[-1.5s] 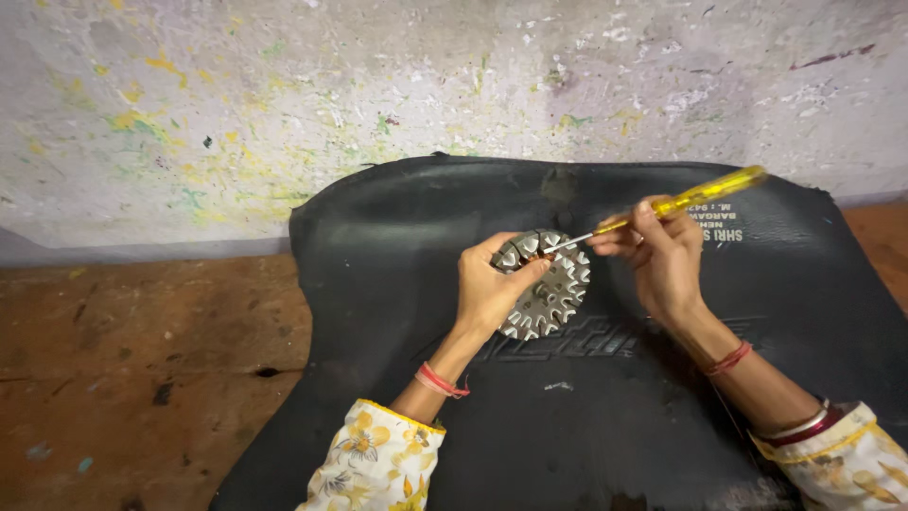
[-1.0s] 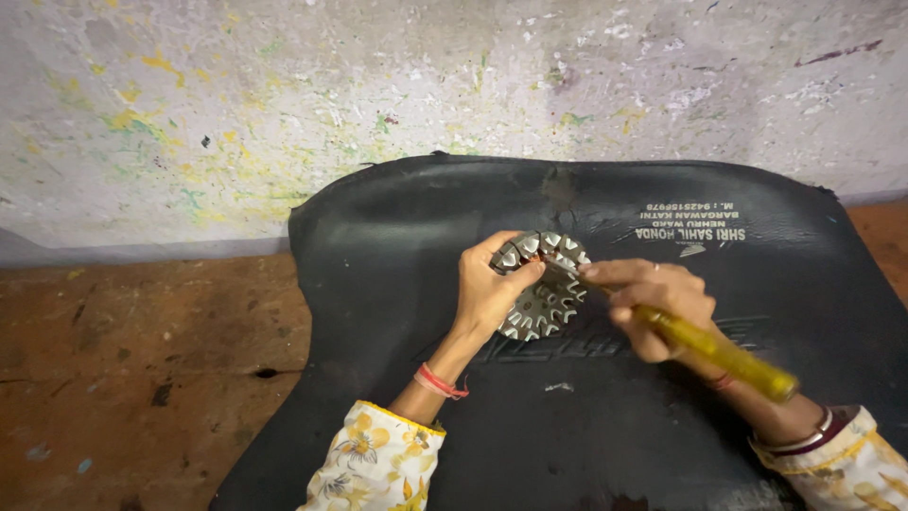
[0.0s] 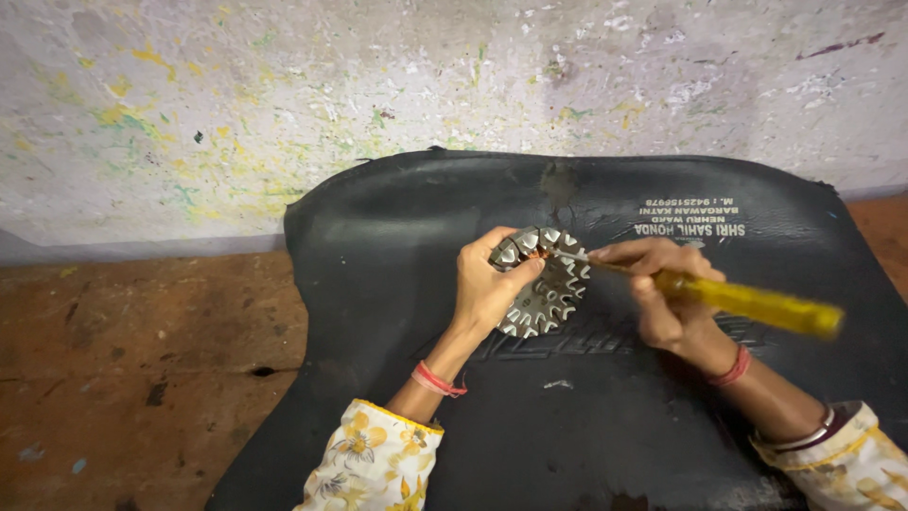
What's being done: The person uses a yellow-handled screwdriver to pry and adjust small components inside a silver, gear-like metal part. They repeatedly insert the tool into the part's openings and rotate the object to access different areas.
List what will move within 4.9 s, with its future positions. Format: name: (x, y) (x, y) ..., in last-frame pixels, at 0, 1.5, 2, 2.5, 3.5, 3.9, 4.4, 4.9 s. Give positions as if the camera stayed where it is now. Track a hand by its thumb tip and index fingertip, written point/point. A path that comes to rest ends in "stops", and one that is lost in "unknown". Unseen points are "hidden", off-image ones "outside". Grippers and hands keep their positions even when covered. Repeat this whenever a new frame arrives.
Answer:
yellow-handled screwdriver: (684, 285) (639, 360) (633, 360) (623, 369) (679, 299) (697, 216) (642, 205) (669, 204)
left hand: (539, 261)/(534, 241) (537, 260)/(534, 242) (537, 259)/(534, 243) (537, 262)/(534, 245) (539, 261)/(534, 238) (541, 260)/(532, 230) (540, 261)/(532, 237) (536, 266)/(527, 213)
right hand: (635, 270)/(641, 266) (584, 320)/(603, 313) (580, 325)/(599, 313) (571, 330)/(591, 319) (638, 268)/(625, 269) (675, 205)/(663, 210) (645, 193)/(627, 206) (657, 195)/(641, 207)

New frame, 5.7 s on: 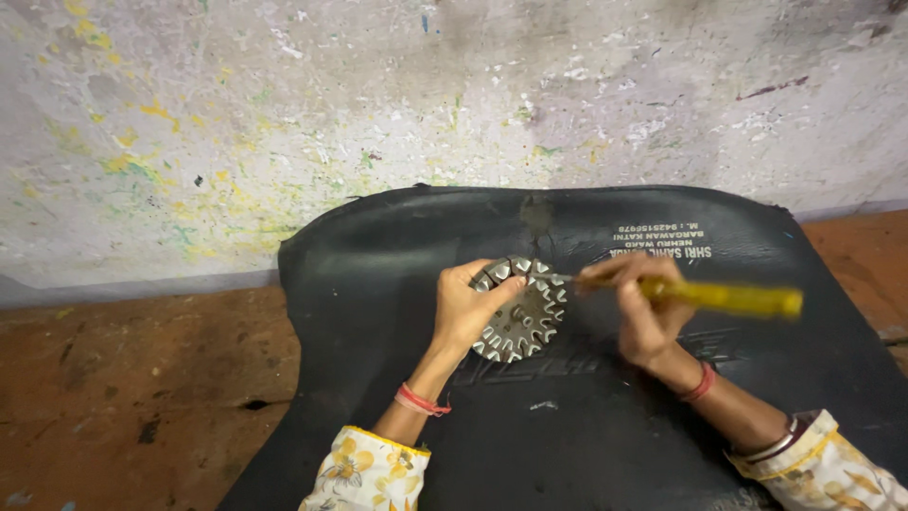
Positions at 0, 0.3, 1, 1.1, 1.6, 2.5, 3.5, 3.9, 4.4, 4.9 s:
yellow-handled screwdriver: (664, 290) (652, 239) (615, 223) (606, 224) (635, 235) (631, 223) (627, 328) (659, 302) (626, 349) (602, 376)
right hand: (628, 280)/(622, 279) (632, 232)/(622, 238) (607, 213)/(597, 224) (601, 211)/(590, 225) (621, 230)/(613, 239) (616, 220)/(611, 225) (581, 310)/(586, 314) (618, 286)/(613, 291) (586, 324)/(591, 321) (556, 345)/(568, 334)

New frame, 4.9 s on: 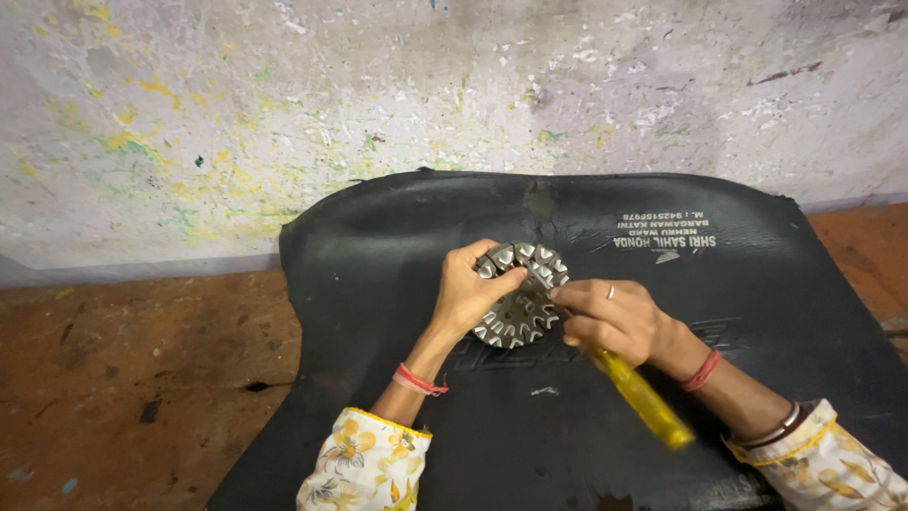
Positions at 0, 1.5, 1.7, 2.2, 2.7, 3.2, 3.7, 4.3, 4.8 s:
yellow-handled screwdriver: (607, 361) (623, 183) (612, 165) (592, 186) (605, 223) (577, 304) stops
left hand: (524, 272)/(517, 264) (523, 277)/(526, 259) (523, 279)/(526, 260) (524, 280)/(523, 259) (515, 267)/(520, 266) (521, 264)/(517, 261) (521, 278)/(514, 259) (516, 288)/(512, 246) (509, 294)/(517, 235)
right hand: (560, 330)/(572, 319) (607, 186)/(598, 192) (593, 185)/(584, 191) (587, 178)/(582, 196) (592, 229)/(606, 239) (574, 227)/(586, 230) (531, 270)/(520, 244) (551, 240)/(553, 230) (538, 307)/(521, 296)

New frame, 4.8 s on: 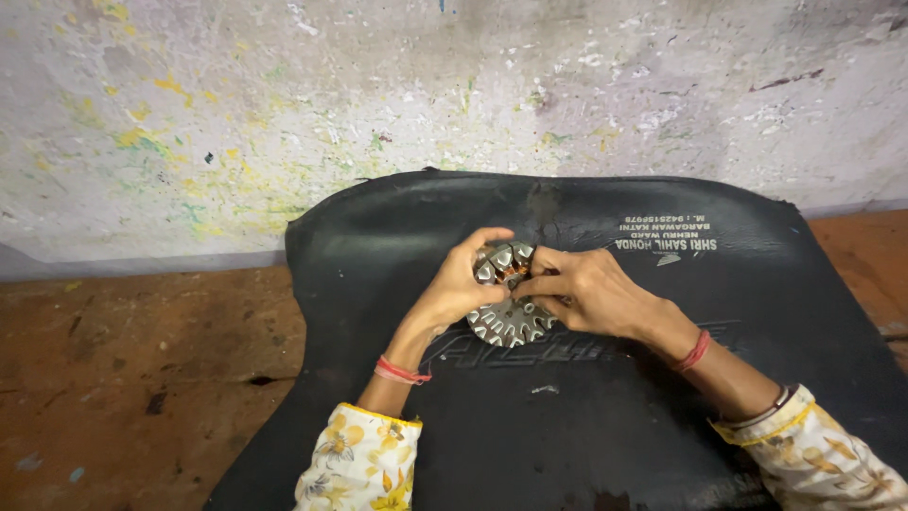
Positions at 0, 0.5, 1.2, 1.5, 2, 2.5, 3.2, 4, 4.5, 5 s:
silver gear-like motor stator: (512, 295) (515, 296) (526, 292) (541, 287) (540, 283) (528, 287) (518, 291) stops
left hand: (508, 294)/(517, 236) (509, 293)/(520, 249) (511, 284)/(526, 253) (532, 293)/(532, 281) (526, 293)/(525, 279) (511, 274)/(514, 260) (490, 241)/(492, 219) (483, 235)/(500, 243) (516, 259)/(505, 241) (520, 273)/(510, 246)
right hand: (536, 307)/(520, 296) (543, 299)/(522, 294) (565, 285)/(557, 277) (572, 251)/(568, 248) (541, 221)/(540, 219) (520, 224)/(521, 227) (511, 217)/(511, 226) (522, 259)/(527, 255) (532, 324)/(535, 319) (537, 234)/(535, 233)

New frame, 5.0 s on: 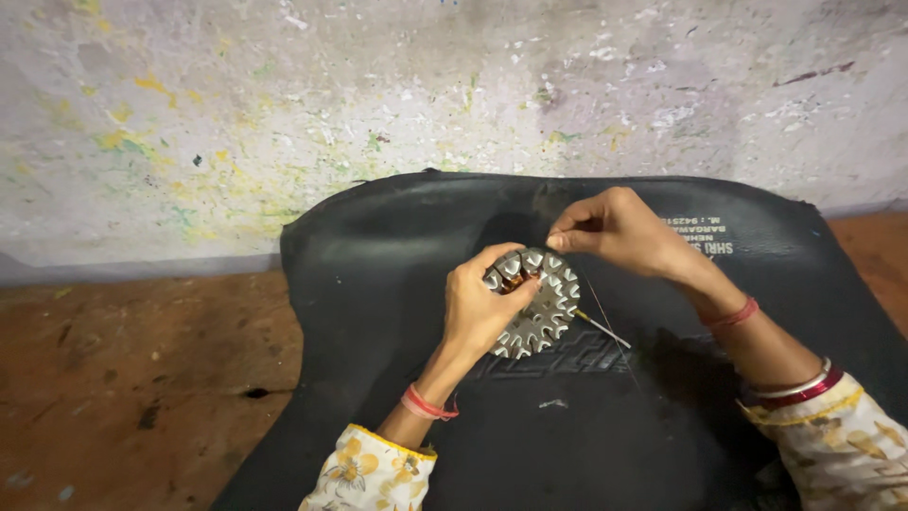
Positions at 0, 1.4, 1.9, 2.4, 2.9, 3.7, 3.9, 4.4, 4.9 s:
left hand: (535, 282)/(524, 254) (520, 246)/(531, 255) (524, 246)/(535, 247) (518, 248)/(526, 249) stops
right hand: (553, 242)/(550, 240) (528, 240)/(534, 240) (535, 247)/(529, 223) (588, 364)/(565, 337) (576, 265)/(576, 255) (533, 257)/(534, 250) (528, 250)/(531, 241) (516, 253)/(522, 248) (538, 285)/(526, 258)

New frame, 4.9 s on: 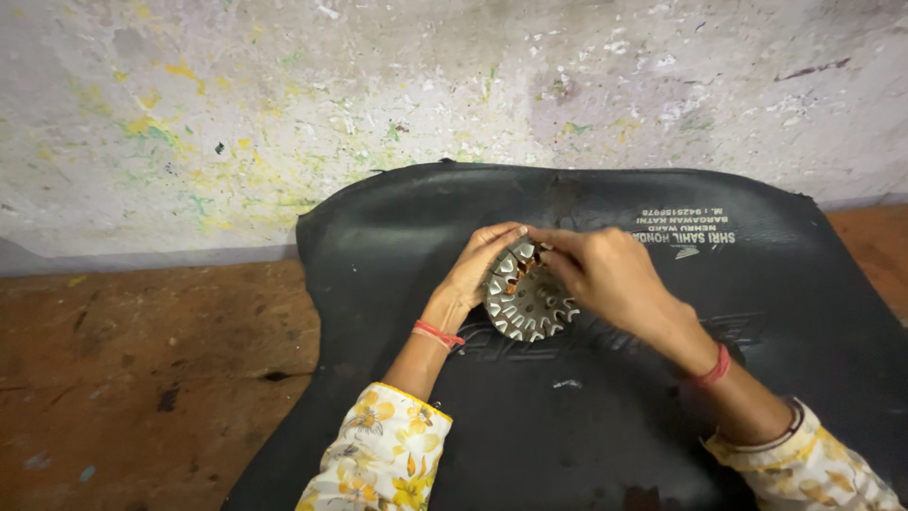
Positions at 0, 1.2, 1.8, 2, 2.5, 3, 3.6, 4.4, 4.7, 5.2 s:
right hand: (549, 258)/(537, 234) (564, 261)/(564, 252) (549, 266)/(553, 256) (554, 267)/(555, 258) (559, 211)/(560, 204) (546, 214)/(550, 212) (557, 242)/(556, 232) (565, 236)/(566, 230) (566, 266)/(563, 257) (561, 283)/(562, 276)

